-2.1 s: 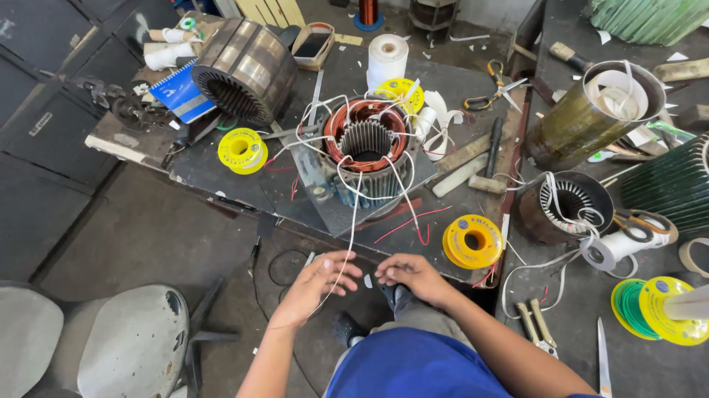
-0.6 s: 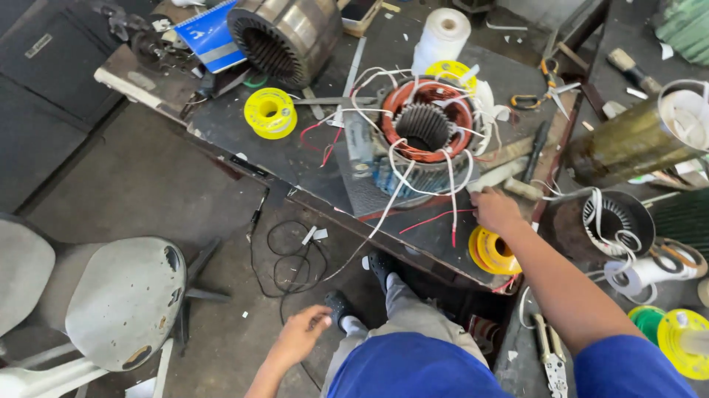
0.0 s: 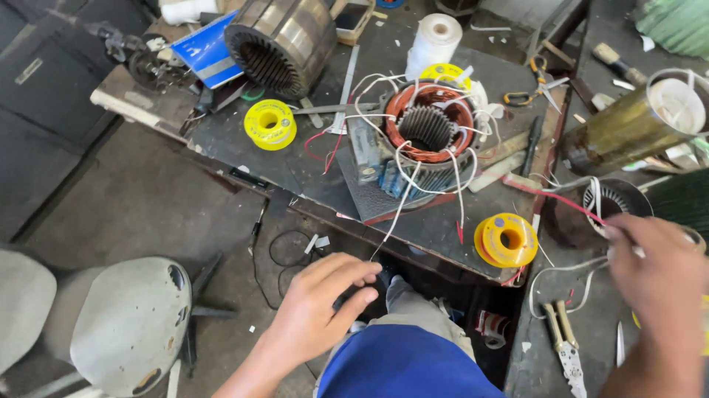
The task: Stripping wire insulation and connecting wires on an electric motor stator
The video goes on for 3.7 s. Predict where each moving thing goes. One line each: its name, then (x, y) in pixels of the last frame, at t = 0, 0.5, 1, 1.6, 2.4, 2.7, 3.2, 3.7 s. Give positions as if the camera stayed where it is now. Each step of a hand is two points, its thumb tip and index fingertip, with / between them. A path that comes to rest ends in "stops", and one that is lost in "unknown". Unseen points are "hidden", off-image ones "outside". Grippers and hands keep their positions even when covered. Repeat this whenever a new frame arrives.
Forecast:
short red insulated wire: (559, 197) (446, 298) (456, 287) (326, 263) (370, 251) (358, 224) (334, 166) (345, 166)
left hand: (375, 287)/(378, 269) (435, 304)/(437, 297) (439, 292)/(441, 274) (325, 272)/(334, 255) (366, 261)/(373, 251) (377, 245)/(385, 247) (415, 128)/(409, 122) (419, 137)/(412, 135)
right hand: (616, 231)/(609, 225) (458, 296)/(459, 288) (474, 281)/(486, 279) (443, 230)/(440, 218) (439, 272)/(430, 254) (429, 261)/(419, 244) (440, 113)/(436, 108) (444, 122)/(442, 117)

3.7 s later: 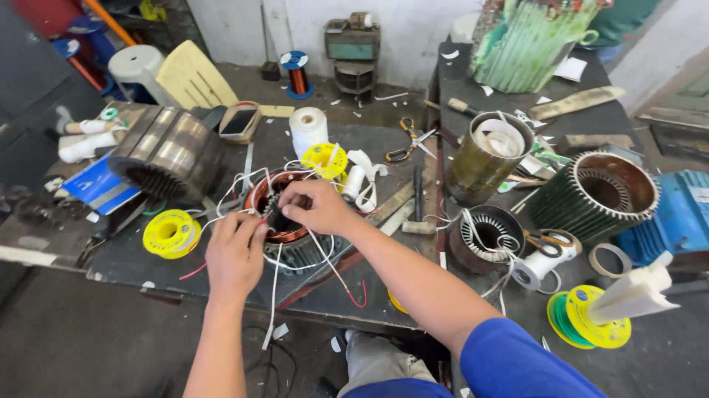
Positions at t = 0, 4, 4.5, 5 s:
short red insulated wire: (196, 271) (316, 358) outside (268, 359)
white-sleeved stator lead wire: (274, 293) (274, 293) (274, 293) (284, 276)
left hand: (266, 225)/(261, 225) outside/(249, 395) (279, 360)/(285, 355) (279, 343)/(286, 339)
right hand: (283, 208)/(280, 204) (348, 300)/(352, 300) (316, 311)/(323, 313) (273, 326)/(266, 322)

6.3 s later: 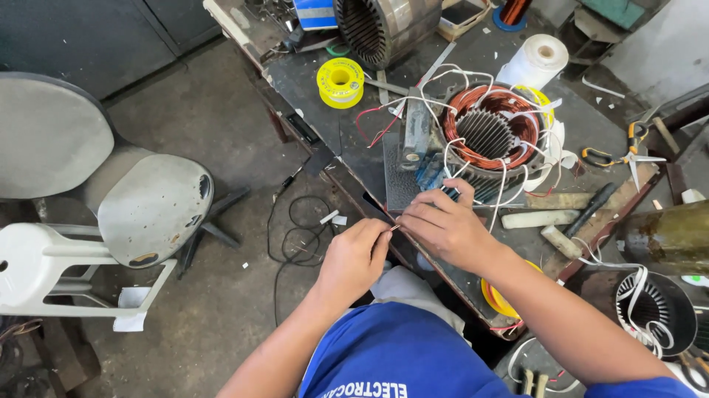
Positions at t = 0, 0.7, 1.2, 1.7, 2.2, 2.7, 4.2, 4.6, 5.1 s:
short red insulated wire: (315, 272) (310, 260) (312, 268) (309, 269) (301, 211) (306, 255) (306, 254) (303, 238) (306, 254)
white-sleeved stator lead wire: (456, 175) (436, 197) (455, 172) (449, 179) (452, 175) (452, 171) stops
left hand: (388, 232)/(392, 231) (394, 236)/(397, 239) (392, 233)/(395, 240) (391, 234)/(391, 242) (386, 231)/(390, 224) (389, 225)/(389, 234) (389, 211)/(390, 217) (384, 223)/(393, 217) (389, 210)/(390, 213)
right hand: (398, 225)/(399, 220) (406, 233)/(404, 230) (398, 222)/(397, 213) (407, 237)/(396, 229) (397, 223)/(416, 230) (400, 223)/(391, 222) (400, 211)/(397, 206) (400, 204)/(401, 215) (396, 205)/(401, 204)

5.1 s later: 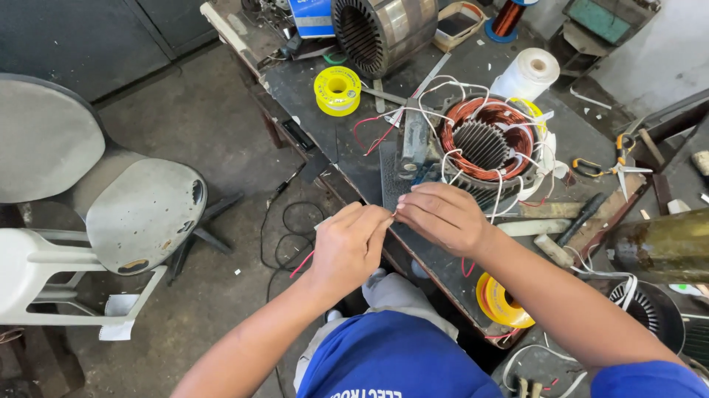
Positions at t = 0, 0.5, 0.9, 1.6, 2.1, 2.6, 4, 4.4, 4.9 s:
short red insulated wire: (306, 261) (290, 246) (292, 220) (302, 260) (379, 229) (367, 241) (330, 315) (343, 316) (391, 239)
white-sleeved stator lead wire: (455, 178) (454, 177) (459, 177) (455, 177) (456, 184) (455, 185) (430, 205) (440, 208) (434, 203)
left hand: (389, 218)/(390, 221) (383, 216)/(386, 217) (390, 214)/(388, 212) (389, 218)/(394, 217) (381, 234)/(381, 225) (374, 229)/(367, 229) (374, 229)/(379, 234) (385, 238)/(393, 241) (389, 242)/(397, 238)
right hand: (396, 213)/(400, 212) (394, 209)/(393, 207) (401, 212)/(407, 217) (400, 218)/(401, 216) (403, 222)/(404, 226) (401, 238)/(408, 240) (394, 237)/(387, 234) (406, 240)/(396, 238) (391, 213)/(392, 196)

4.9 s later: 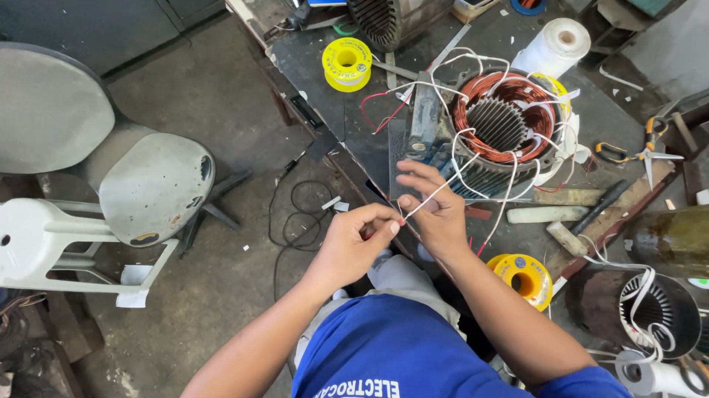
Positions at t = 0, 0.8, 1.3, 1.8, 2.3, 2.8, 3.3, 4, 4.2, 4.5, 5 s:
short red insulated wire: (395, 223) (375, 239) (373, 240) (369, 238) (365, 236) (376, 240) (356, 286) (373, 231) stops
white-sleeved stator lead wire: (442, 187) (438, 196) (441, 192) (438, 189) (461, 165) (440, 193) (438, 190) (406, 212) (461, 162) (441, 195) (435, 186)
right hand: (396, 196)/(398, 178) (427, 263)/(421, 254) (395, 223)/(391, 220) (405, 214)/(404, 196) (402, 224)/(404, 219) (414, 240)/(408, 240) (393, 210)/(390, 211) (395, 202)/(391, 199) (401, 221)/(402, 218) (416, 241)/(408, 240) (393, 198)/(395, 196)

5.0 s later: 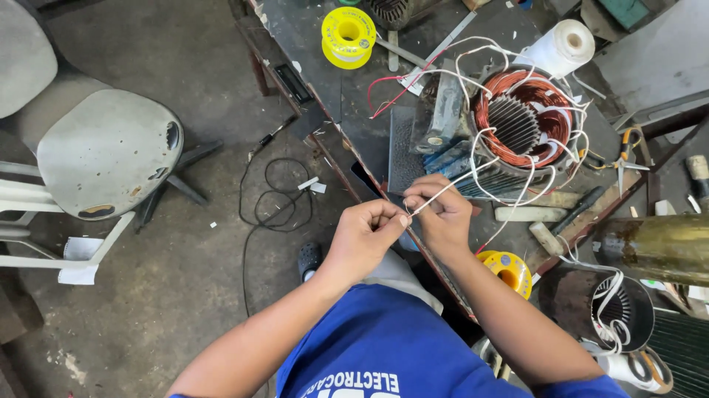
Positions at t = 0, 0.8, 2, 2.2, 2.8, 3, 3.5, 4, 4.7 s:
short red insulated wire: (384, 232) (382, 228) (408, 216) (402, 218) (381, 227) (383, 227) (378, 225) (323, 232) hidden
white-sleeved stator lead wire: (452, 185) (470, 176) (451, 178) (451, 187) (433, 205) (429, 204) (418, 205) (409, 205) (455, 187)
right hand: (407, 194)/(408, 191) (432, 233)/(425, 223) (433, 204)/(432, 192) (430, 210)/(431, 199) (418, 214)/(416, 211) (418, 209)/(413, 210) (421, 201)/(407, 198) (400, 198)/(407, 197) (410, 214)/(409, 211)

